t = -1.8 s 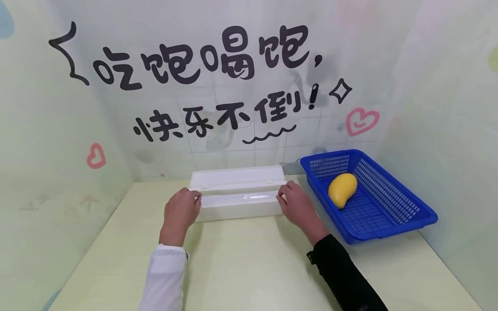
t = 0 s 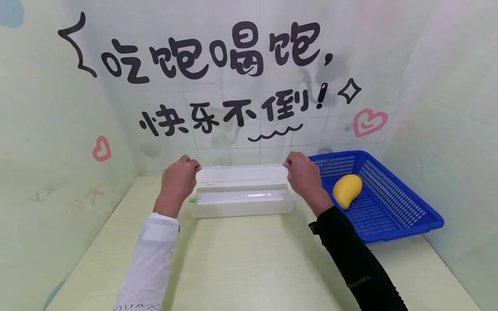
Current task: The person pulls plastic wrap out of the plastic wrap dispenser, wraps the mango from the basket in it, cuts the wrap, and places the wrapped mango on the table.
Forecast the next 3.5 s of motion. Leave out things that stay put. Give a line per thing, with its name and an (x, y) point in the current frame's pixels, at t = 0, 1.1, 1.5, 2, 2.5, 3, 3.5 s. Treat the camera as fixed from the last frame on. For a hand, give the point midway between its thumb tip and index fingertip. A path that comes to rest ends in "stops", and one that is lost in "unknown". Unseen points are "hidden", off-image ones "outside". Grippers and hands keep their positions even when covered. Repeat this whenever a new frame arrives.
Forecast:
clear plastic wrap sheet: (243, 181) (241, 172) (241, 170) (241, 165) (241, 160) (241, 156) (240, 152)
left hand: (192, 169) (185, 152) (182, 145) (179, 135) (177, 124) (172, 118) (164, 111)
right hand: (279, 164) (283, 147) (284, 141) (285, 131) (288, 121) (293, 112) (295, 102)

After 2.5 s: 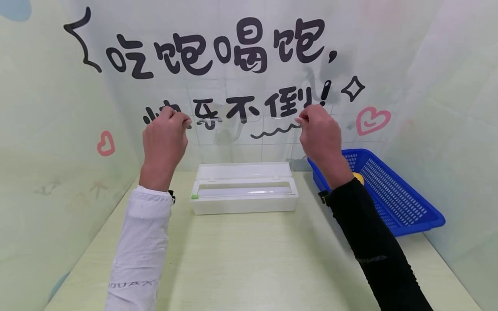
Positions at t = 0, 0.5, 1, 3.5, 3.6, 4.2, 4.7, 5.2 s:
yellow mango: (359, 179) (359, 179) (359, 179) (359, 179) (359, 179) (359, 179) (350, 188) (350, 188)
clear plastic wrap sheet: (244, 156) (244, 152) (243, 148) (255, 257) stops
left hand: (181, 120) (177, 113) (169, 107) (215, 299) (223, 289) (232, 260) (231, 260) (230, 265)
right hand: (292, 118) (296, 109) (299, 99) outside outside (336, 161) (337, 179) (341, 186)

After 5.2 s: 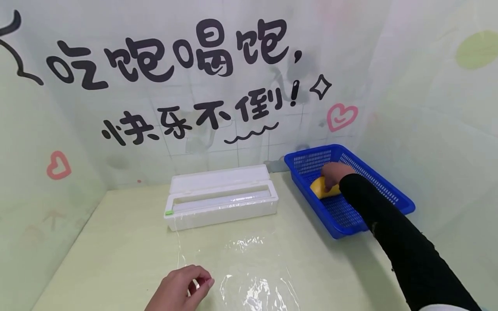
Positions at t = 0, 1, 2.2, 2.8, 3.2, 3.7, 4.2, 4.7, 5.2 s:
yellow mango: (325, 187) (328, 188) (322, 166) (301, 171) (278, 189) (246, 216) (227, 241) (226, 249) (223, 251)
left hand: (206, 283) (206, 288) (203, 286) (203, 287) (202, 288) (202, 289) (203, 291) (203, 293) (202, 297)
right hand: (318, 185) (320, 186) (320, 167) (300, 171) (277, 189) (245, 216) (226, 241) (225, 250) (222, 251)

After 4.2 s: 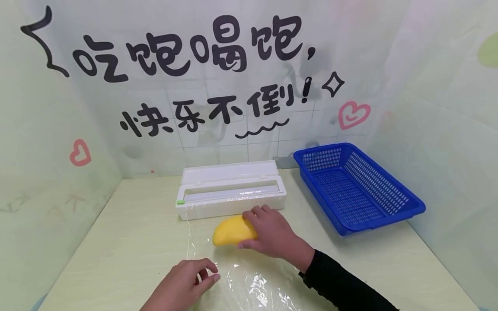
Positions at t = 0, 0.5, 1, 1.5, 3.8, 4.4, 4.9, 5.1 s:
yellow mango: (237, 232) (236, 240) (233, 241) (232, 242) (234, 245) (235, 247) stops
clear plastic wrap sheet: (244, 263) (244, 263) (244, 263) (244, 263) (247, 267) (247, 256) (245, 249) (244, 248)
left hand: (213, 277) (214, 279) (212, 283) (213, 284) (186, 302) (205, 257) (221, 221) (224, 218)
right hand: (235, 232) (234, 240) (232, 242) (232, 242) (241, 243) stops

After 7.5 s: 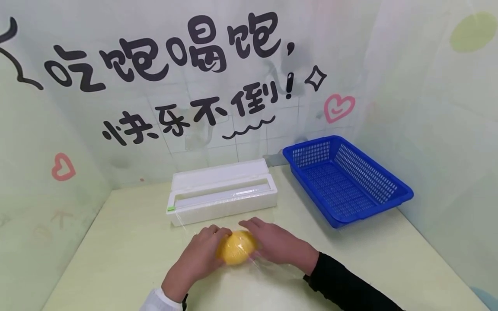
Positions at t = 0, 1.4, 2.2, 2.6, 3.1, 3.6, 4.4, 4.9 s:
yellow mango: (235, 248) (234, 246) (233, 245) (234, 246) (232, 246) (234, 243) (235, 232) (235, 228)
clear plastic wrap sheet: (235, 244) (232, 239) (231, 239) (231, 240) (229, 240) (230, 235) (233, 228) (233, 224)
left hand: (220, 247) (219, 247) (219, 244) (222, 244) (221, 244) (226, 244) (224, 235) (222, 228)
right hand: (239, 239) (241, 221) (224, 222) (220, 221) (222, 231) (231, 248) (231, 233) (231, 221)

